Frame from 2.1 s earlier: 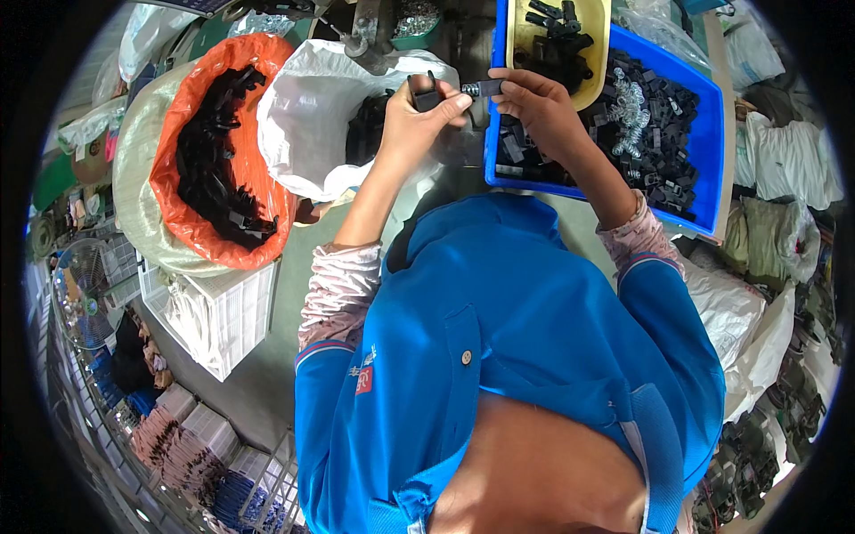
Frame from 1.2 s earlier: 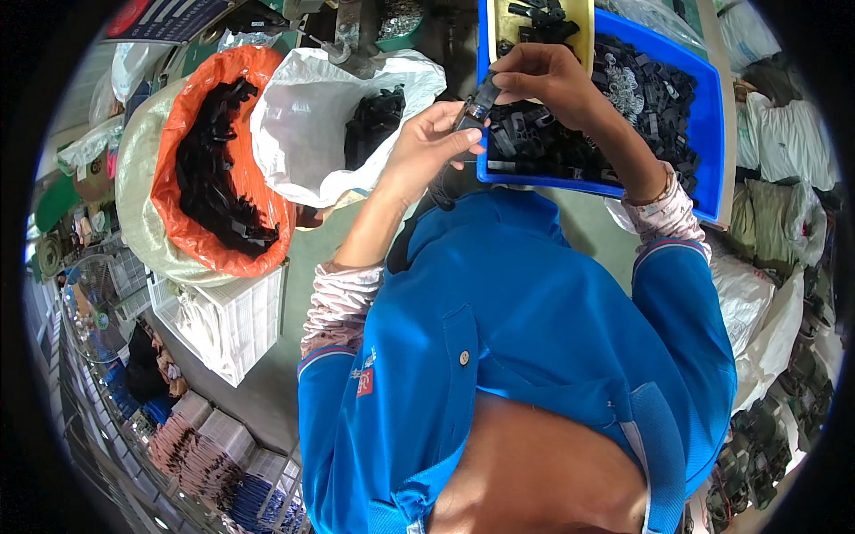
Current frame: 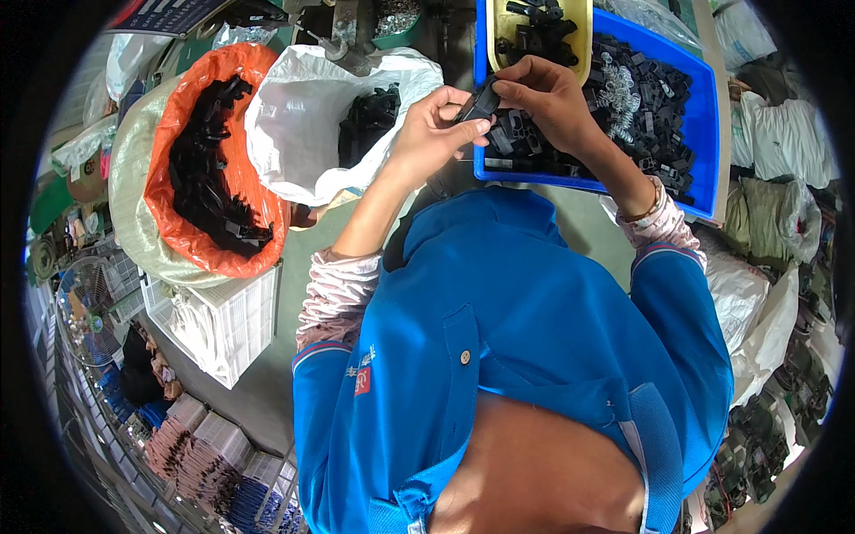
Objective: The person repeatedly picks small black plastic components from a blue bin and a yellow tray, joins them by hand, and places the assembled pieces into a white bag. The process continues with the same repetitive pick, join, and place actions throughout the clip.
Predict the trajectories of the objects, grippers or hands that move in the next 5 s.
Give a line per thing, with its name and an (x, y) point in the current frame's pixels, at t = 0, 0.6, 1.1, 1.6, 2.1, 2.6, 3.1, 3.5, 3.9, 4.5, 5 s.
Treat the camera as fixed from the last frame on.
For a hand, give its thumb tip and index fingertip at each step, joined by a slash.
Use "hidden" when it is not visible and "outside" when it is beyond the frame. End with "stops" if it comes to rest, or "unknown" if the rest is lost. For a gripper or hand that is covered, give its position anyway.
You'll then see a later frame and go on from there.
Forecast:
curved black plastic handle: (469, 115) (462, 115) (479, 111) (418, 88) (362, 93) (329, 77) (307, 53) (324, 53) (313, 52) (319, 56) hidden
black plastic hinge piece: hidden hidden hidden (565, 34) (400, 60) (370, 46) (339, 33) (367, 35) (352, 32) (342, 24) hidden
left hand: (484, 124)/(478, 108) (486, 121)/(466, 103) (481, 122)/(452, 124) (434, 106)/(407, 121) (379, 105)/(356, 114) (339, 90)/(332, 66) (312, 66)/(309, 38) (331, 60)/(319, 48) (312, 64)/(310, 53) (321, 76)/(313, 56) (248, 224)/(232, 207)
right hand: (501, 88)/(498, 83) (489, 113)/(491, 120) (503, 95)/(500, 93) (562, 45)/(561, 24) (412, 65)/(403, 47) (377, 57)/(363, 42) (342, 47)/(332, 31) (366, 43)/(364, 29) (409, 25)/(403, 15) (431, 17)/(435, 6) (390, 11)/(391, 11)

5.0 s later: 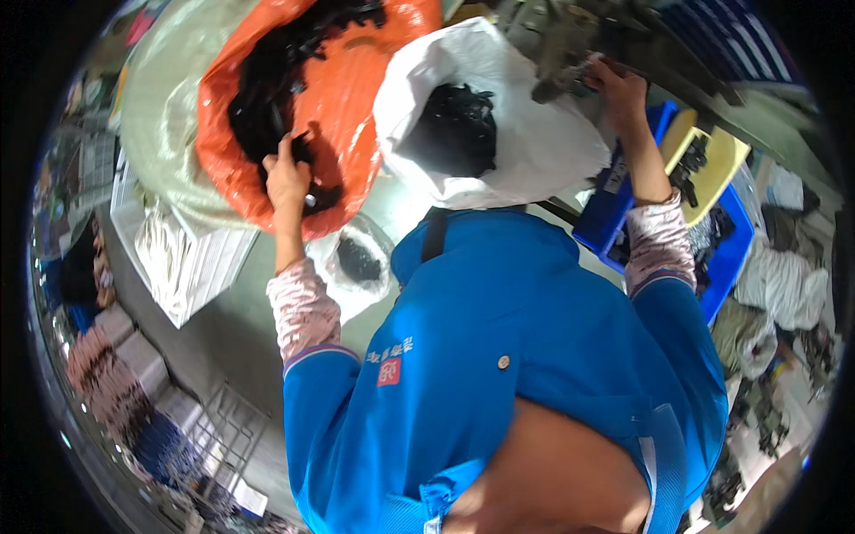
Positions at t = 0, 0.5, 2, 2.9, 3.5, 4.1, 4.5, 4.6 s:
curved black plastic handle: hidden (261, 119) (625, 243) (625, 231) (627, 213) (621, 198) (621, 177) (619, 175)
small black plastic slider: hidden hidden hidden (643, 228) (650, 219) (649, 209) (648, 197) (648, 195)
small metal spring: hidden hidden hidden hidden (649, 216) (644, 204) (643, 193) (643, 190)
left hand: (299, 163)/(287, 134) (276, 125)/(255, 99) (645, 254)/(652, 234) (638, 243)/(649, 216) (644, 224)/(650, 215) (640, 208)/(643, 200) (643, 199)/(638, 187) (644, 193)/(636, 183)
right hand: (594, 59)/(589, 55) (564, 52)/(557, 53) (661, 248)/(663, 244) (649, 232)/(643, 221) (664, 226)/(647, 214) (662, 219)/(654, 201) (661, 207)/(652, 189) (662, 204)/(651, 187)

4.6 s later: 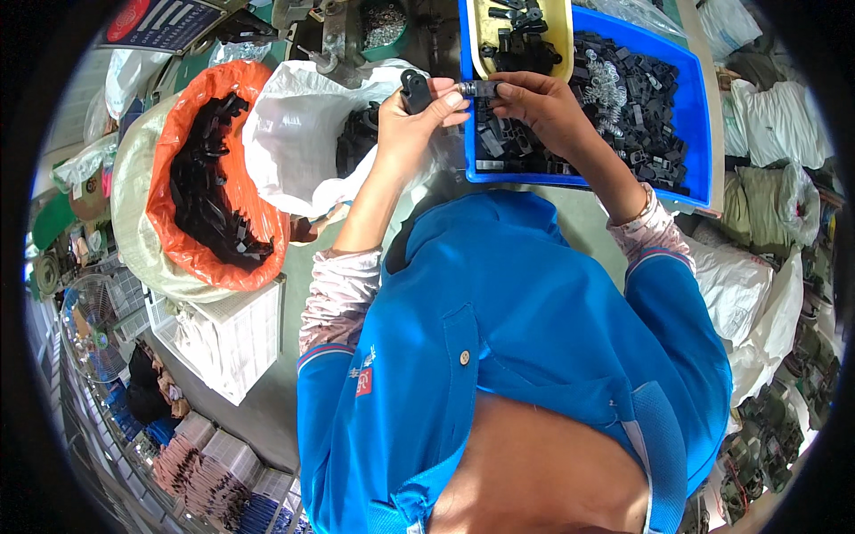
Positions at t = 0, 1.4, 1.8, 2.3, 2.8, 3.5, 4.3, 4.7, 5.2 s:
curved black plastic handle: (417, 96) (446, 126) (456, 132) (436, 103) (377, 102) (326, 89) (309, 65) (305, 67) (302, 70)
small black plastic slider: (485, 89) (463, 107) hidden hidden hidden hidden hidden hidden hidden
black plastic hinge piece: hidden hidden hidden outside (415, 72) (364, 62) (345, 45) (361, 48) (340, 47)
left hand: (452, 91)/(451, 89) (463, 134)/(451, 117) (470, 145)/(453, 125) (445, 122)/(424, 130) (389, 119)/(372, 130) (330, 107)/(311, 115) (309, 77)/(310, 51) (305, 79)/(301, 70) (307, 80)/(302, 72)
right hand: (502, 86)/(489, 80) (469, 112)/(469, 112) (474, 106)/(477, 116) (524, 17)/(504, 6) (427, 64)/(416, 59) (361, 70)/(354, 57) (338, 55)/(338, 42) (367, 39)/(362, 32) (404, 43)/(396, 28)

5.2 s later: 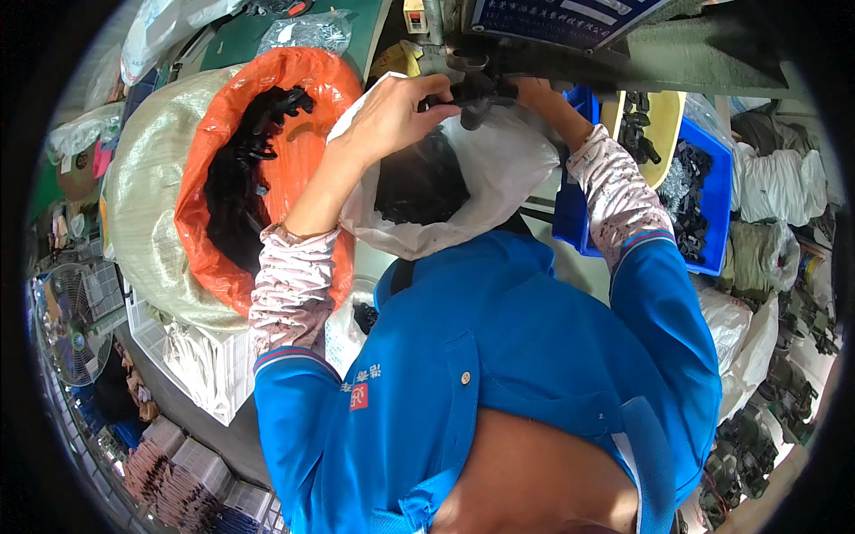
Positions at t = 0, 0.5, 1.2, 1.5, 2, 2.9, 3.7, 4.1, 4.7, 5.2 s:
curved black plastic handle: (446, 96) (393, 138) hidden hidden hidden hidden hidden hidden hidden hidden
black plastic hinge piece: (501, 91) (438, 130) hidden hidden hidden hidden hidden hidden hidden hidden
curved black plastic handle: hidden hidden (213, 206) (322, 189) (573, 182) (623, 196) (596, 184) (585, 178) (554, 158) (553, 173)
small black plastic slider: hidden hidden hidden hidden hidden hidden hidden (615, 178) (597, 160) (602, 149)
small metal spring: hidden hidden hidden hidden hidden hidden hidden (614, 176) (584, 157) (587, 148)
left hand: (452, 111)/(444, 98) (358, 160)/(347, 140) (207, 209)/(200, 196) (283, 175)/(304, 141) (594, 185)/(594, 175) (636, 212)/(637, 192) (620, 201)/(617, 179) (615, 188)/(611, 170) (576, 163)/(571, 160) (568, 161)/(560, 150)
right hand: (508, 88)/(500, 69) (524, 67)/(522, 59) (502, 80)/(493, 73) (467, 80)/(466, 79) (642, 204)/(650, 192) (657, 191)/(661, 188) (637, 199)/(638, 190) (630, 178)/(618, 163) (611, 170)/(602, 150) (619, 153)/(603, 138)

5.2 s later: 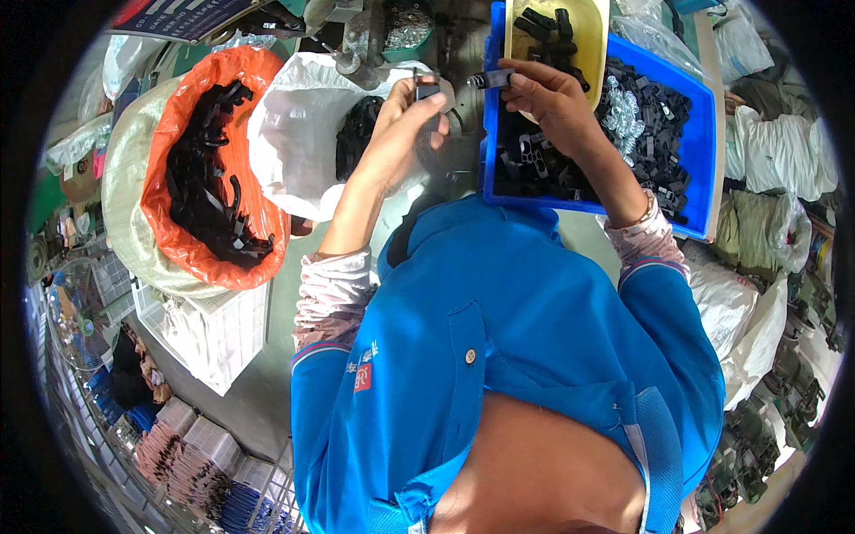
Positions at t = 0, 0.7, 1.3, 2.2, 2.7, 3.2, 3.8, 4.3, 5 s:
curved black plastic handle: (429, 113) (467, 153) (481, 134) (413, 101) (358, 104) (339, 102) (324, 69) (329, 60) (348, 46)
small black plastic slider: (497, 79) (501, 104) (503, 120) hidden hidden hidden hidden hidden hidden
black plastic hinge piece: hidden hidden hidden (494, 63) (409, 75) (380, 73) (363, 50) (381, 48) hidden
left hand: (441, 97)/(439, 89) (486, 140)/(492, 122) (496, 145)/(480, 116) (426, 114)/(407, 122) (372, 114)/(352, 119) (348, 114)/(328, 116) (326, 83)/(330, 52) (331, 75)/(327, 58) (340, 78)/(331, 62)
right hand: (516, 79)/(500, 68) (515, 99)/(506, 88) (508, 118)/(507, 122) (516, 69)/(500, 50) (427, 70)/(413, 62) (386, 83)/(378, 63) (372, 62)/(364, 43) (381, 51)/(376, 37) (450, 49)/(443, 34)

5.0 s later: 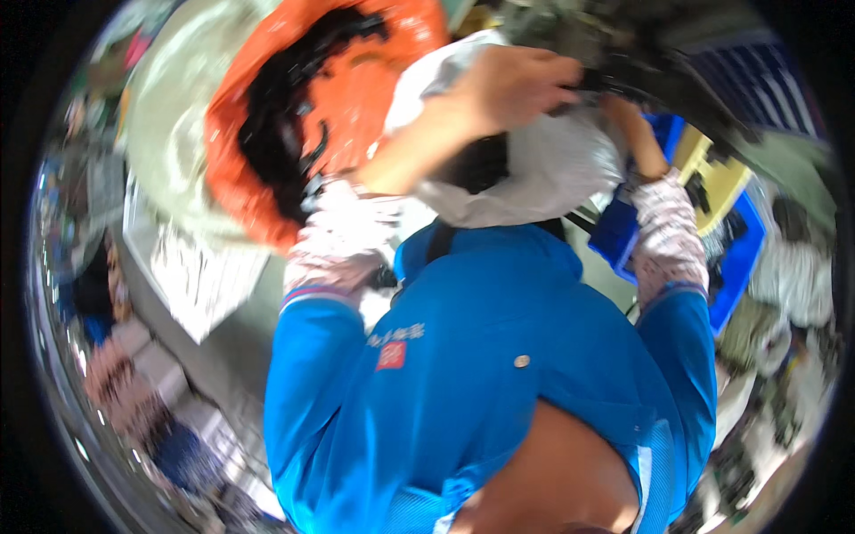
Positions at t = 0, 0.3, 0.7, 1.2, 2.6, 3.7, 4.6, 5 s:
curved black plastic handle: hidden hidden (278, 137) (497, 116) (634, 258) (679, 235) (619, 184) (600, 168)
small black plastic slider: hidden hidden hidden hidden hidden (691, 250) (643, 191) (639, 178)
small metal spring: hidden hidden hidden hidden hidden (706, 260) (642, 182) (628, 176)
left hand: (557, 105)/(553, 82) (342, 133)/(327, 120) (297, 132)/(290, 128) (476, 113)/(479, 106) (659, 254)/(652, 247) (687, 262)/(691, 244) (645, 197)/(639, 182) (628, 182)/(622, 181)
right hand: (586, 92)/(585, 76) (602, 82)/(595, 71) (604, 70)/(593, 65) (585, 73)/(569, 70) (669, 281)/(681, 273) (709, 269)/(709, 257) (656, 202)/(643, 188) (655, 187)/(645, 170)

